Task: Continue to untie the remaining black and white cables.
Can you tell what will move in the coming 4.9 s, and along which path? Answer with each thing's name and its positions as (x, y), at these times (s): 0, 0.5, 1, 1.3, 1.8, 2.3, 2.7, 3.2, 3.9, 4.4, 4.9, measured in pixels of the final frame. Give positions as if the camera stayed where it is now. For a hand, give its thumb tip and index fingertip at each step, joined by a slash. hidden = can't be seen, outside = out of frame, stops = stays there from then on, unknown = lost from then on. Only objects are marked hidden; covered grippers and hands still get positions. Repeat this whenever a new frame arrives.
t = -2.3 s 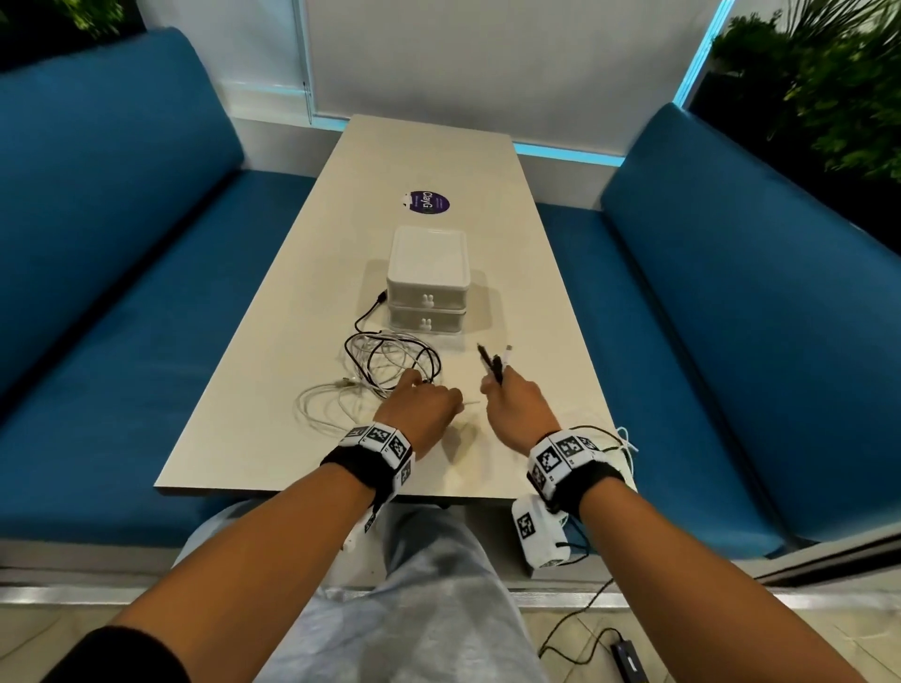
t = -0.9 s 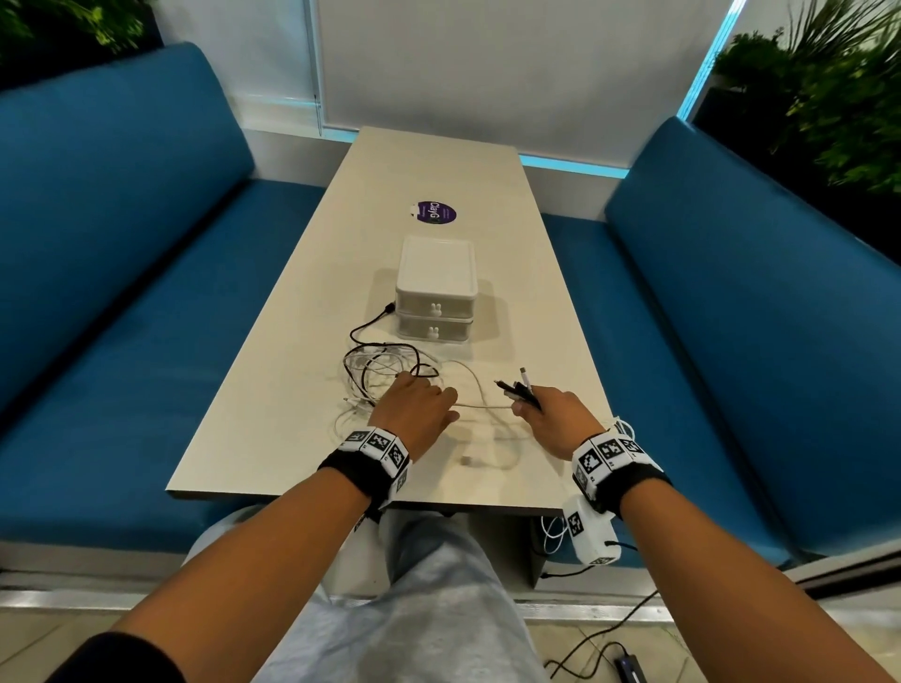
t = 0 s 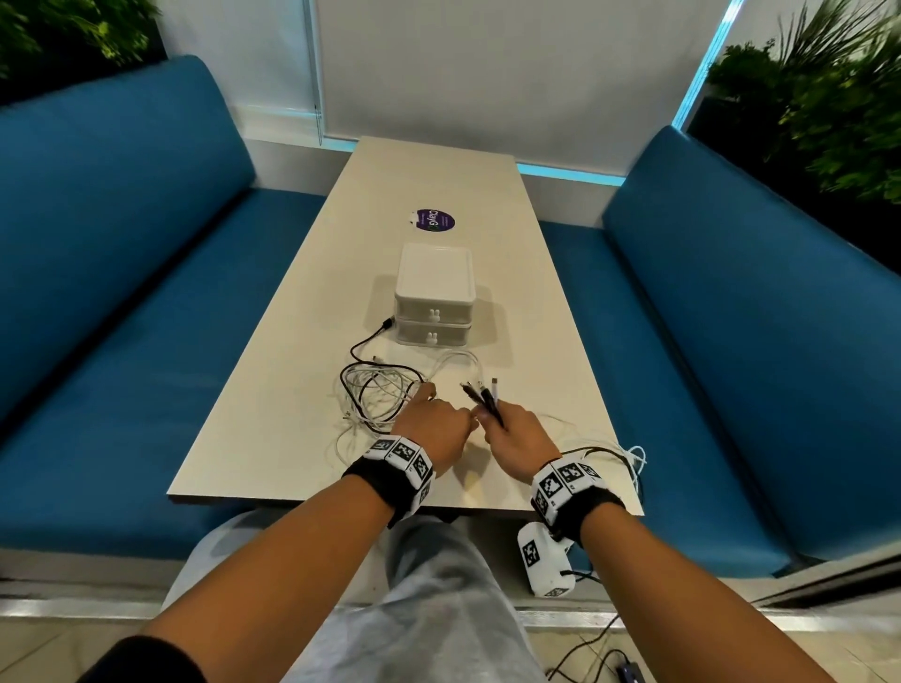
bunch of black and white cables: (487, 403) (542, 407) (473, 401) (488, 397) (558, 390) (481, 404) (508, 401) (517, 396) (487, 393) (563, 402) (519, 396)
white cable: (450, 360) (486, 421) (529, 373) (469, 414) (493, 408) (549, 386) (482, 417) (484, 414) (546, 362) (654, 456) (616, 459)
left hand: (458, 419)/(452, 422) (448, 418)/(431, 419) (451, 412)/(449, 411) (452, 410)/(433, 421) (441, 406)/(430, 416) (461, 416)/(448, 428) (459, 411)/(455, 419) (445, 410)/(449, 411) (451, 420)/(444, 408) (413, 393)/(430, 385) (399, 381)/(422, 375)
right hand: (482, 411)/(477, 423) (538, 413)/(531, 428) (471, 406)/(470, 414) (487, 408)/(483, 425) (553, 395)/(553, 409) (479, 415)/(476, 427) (507, 414)/(505, 427) (514, 405)/(516, 414) (477, 405)/(488, 413) (569, 415)/(574, 414) (516, 413)/(505, 420)

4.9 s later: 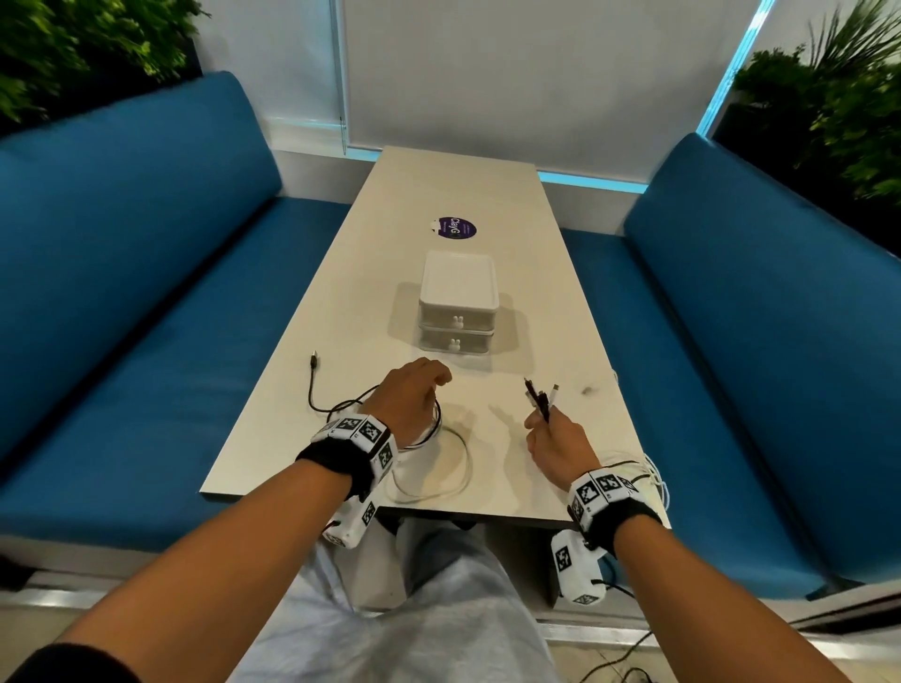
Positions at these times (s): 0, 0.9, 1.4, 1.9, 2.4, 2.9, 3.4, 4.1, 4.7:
bunch of black and white cables: (542, 404) (505, 425) (502, 423) (502, 425) (502, 423) (512, 413) (516, 391) (541, 389) (524, 365)
black USB cable: (343, 406) (343, 406) (343, 406) (419, 396) (443, 392) (470, 417) (415, 400) (402, 407) (394, 422)
left hand: (423, 387)/(446, 381) (356, 383)/(345, 404) (390, 366)/(426, 339) (405, 389)/(413, 384) (410, 362)/(410, 343) (473, 349)/(459, 352) (492, 424)/(485, 413) (488, 415)/(478, 422) (471, 413)/(474, 416)
right hand: (539, 420)/(528, 428) (505, 436)/(515, 442) (503, 437)/(515, 442) (503, 436)/(514, 441) (503, 436)/(515, 441) (511, 427)/(518, 438) (500, 397)/(490, 413) (538, 401)/(528, 414) (514, 375)/(506, 394)

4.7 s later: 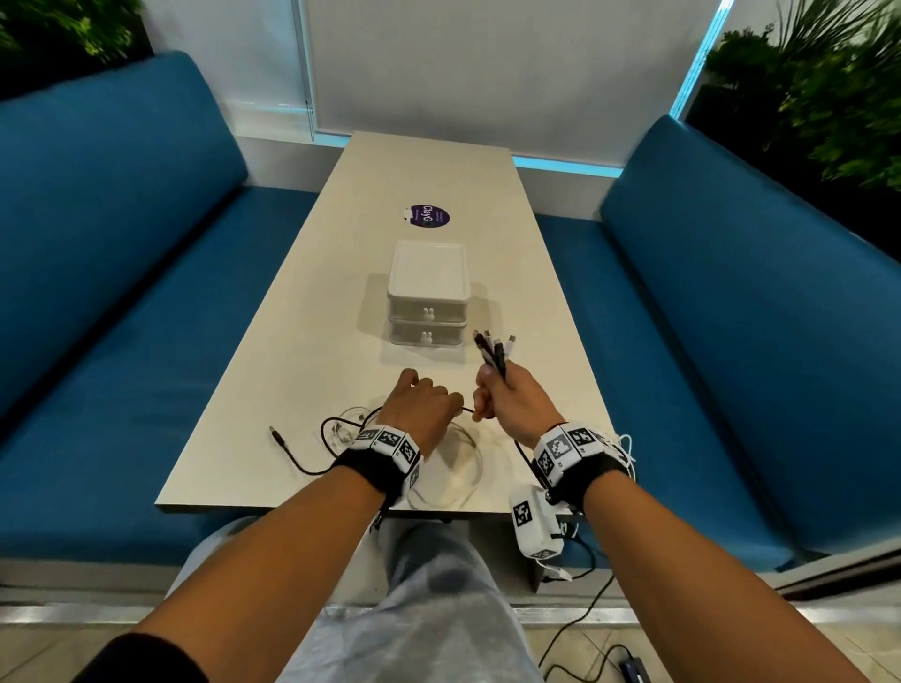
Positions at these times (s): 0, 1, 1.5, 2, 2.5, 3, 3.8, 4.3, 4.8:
bunch of black and white cables: (496, 358) (508, 370) (479, 372) (538, 373) (522, 368) (474, 395) (509, 394) (484, 400) (497, 383)
black USB cable: (338, 432) (462, 395) (360, 385) (446, 391) (458, 404) (375, 382) (475, 414) (459, 412) (463, 416)
left hand: (443, 408)/(447, 410) (454, 393)/(444, 395) (453, 396)/(443, 393) (423, 389)/(423, 389) (441, 399)/(437, 397) (440, 405)/(445, 400) (438, 416)/(438, 419) (439, 409)/(428, 411) (435, 408)/(429, 415)
right hand: (485, 368)/(478, 388) (511, 384)/(518, 391) (477, 383)/(474, 394) (534, 384)/(534, 391) (520, 376)/(524, 378) (465, 408)/(468, 416) (513, 405)/(520, 410) (484, 414)/(485, 420) (493, 393)/(500, 400)

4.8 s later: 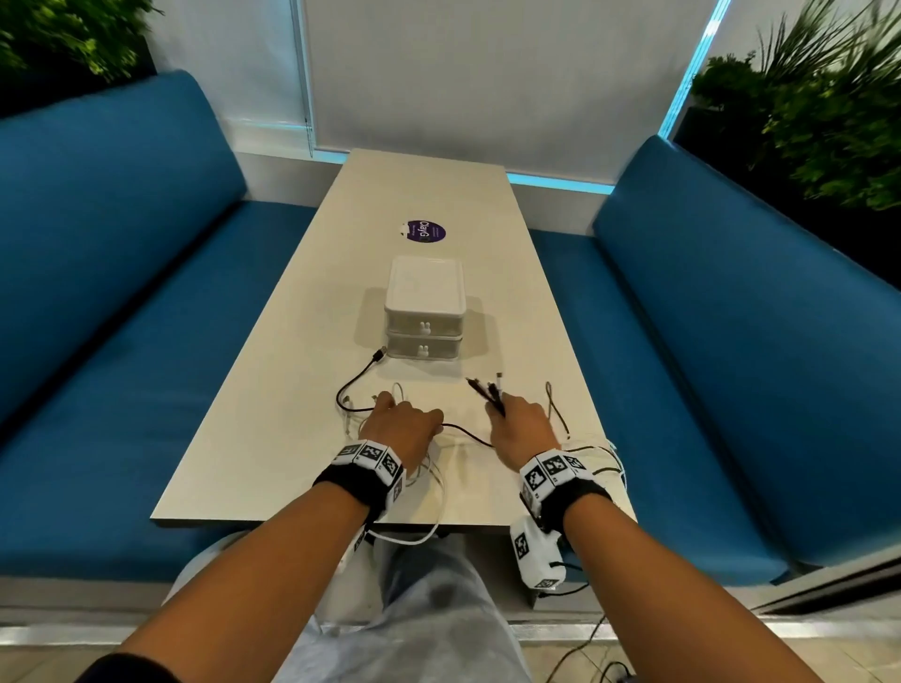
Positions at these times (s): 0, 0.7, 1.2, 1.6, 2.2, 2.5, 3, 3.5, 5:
bunch of black and white cables: (493, 396) (508, 402) (479, 396) (464, 407) (470, 393) (447, 410) (468, 409) (468, 413) (503, 403)
black USB cable: (459, 428) (456, 416) (448, 409) (444, 421) (529, 398) (530, 407) (543, 396) (541, 388) (586, 391)
white cable: (420, 486) (420, 486) (420, 486) (420, 486) (420, 486) (420, 486) (420, 486) (420, 486) (393, 456)
left hand: (431, 421)/(425, 427) (416, 416)/(419, 418) (411, 417)/(416, 420) (425, 417)/(419, 421) (417, 417)/(412, 421) (425, 418)/(419, 416) (415, 416)/(419, 416) (422, 414)/(423, 406) (412, 412)/(430, 407)
right hand: (489, 405)/(496, 413) (508, 413)/(515, 418) (472, 402)/(477, 406) (463, 417)/(461, 425) (465, 405)/(472, 406) (447, 422)/(451, 424) (465, 421)/(473, 422) (474, 423)/(484, 418) (505, 420)/(507, 426)

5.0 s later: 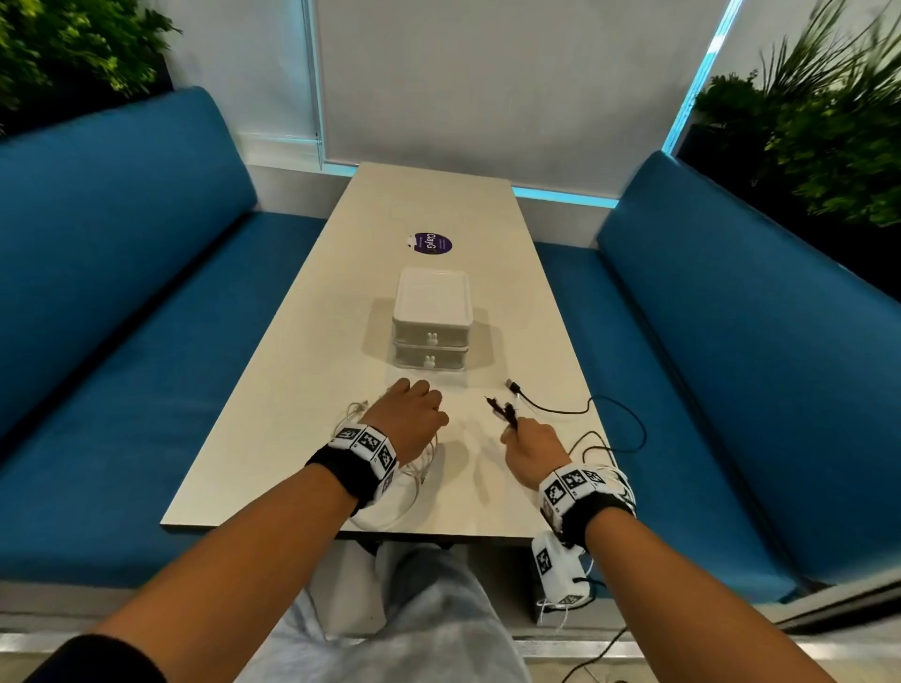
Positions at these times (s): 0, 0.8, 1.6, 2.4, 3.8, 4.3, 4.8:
bunch of black and white cables: (508, 414) (491, 383) (498, 389) (499, 415) (502, 388) (472, 413) (511, 407)
black USB cable: (591, 403) (593, 411) (588, 403) (564, 379) (565, 382) (560, 385) (560, 375)
white cable: (403, 465) (371, 422) (374, 424) (384, 437) (413, 465) (441, 466) (440, 455)
left hand: (418, 422)/(436, 417) (463, 419)/(461, 397) (449, 441)/(440, 446) (429, 425)/(420, 433) (433, 415)/(422, 427) (449, 421)/(443, 426) (443, 417)/(431, 422)
right hand: (511, 431)/(512, 437) (472, 396)/(477, 416) (485, 396)/(483, 422) (503, 421)/(515, 430) (506, 406)/(514, 402) (469, 424)/(466, 439) (512, 417)/(517, 424)

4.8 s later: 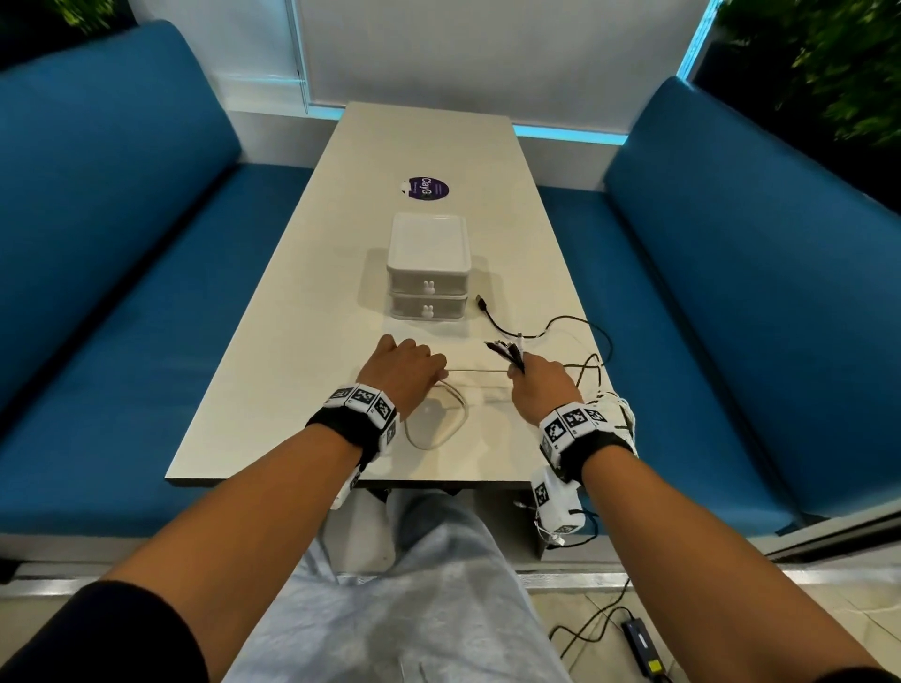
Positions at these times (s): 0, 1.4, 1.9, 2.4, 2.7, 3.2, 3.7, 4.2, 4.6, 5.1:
bunch of black and white cables: (512, 355) (473, 346) (472, 348) (471, 353) (477, 355) (483, 356) (484, 356) (479, 356) (481, 362) (498, 375)
white cable: (439, 403) (438, 398) (438, 394) (434, 370) (432, 381) (432, 397) (436, 395) (445, 395) (443, 400) (437, 389)
left hand: (442, 366)/(431, 372) (424, 361)/(426, 351) (435, 354)/(443, 354) (435, 368)/(428, 356) (443, 385)/(407, 341) (413, 381)/(426, 370) (430, 369)/(416, 358) (456, 365)/(454, 364) (429, 370)/(435, 368) (368, 348)/(391, 334)
right hand: (513, 364)/(519, 372) (472, 361)/(474, 370) (473, 363)/(477, 371) (473, 368)/(480, 374) (478, 368)/(477, 377) (483, 368)/(480, 381) (483, 369)/(475, 383) (479, 371)/(471, 383) (482, 375)/(482, 386) (499, 386)/(508, 397)

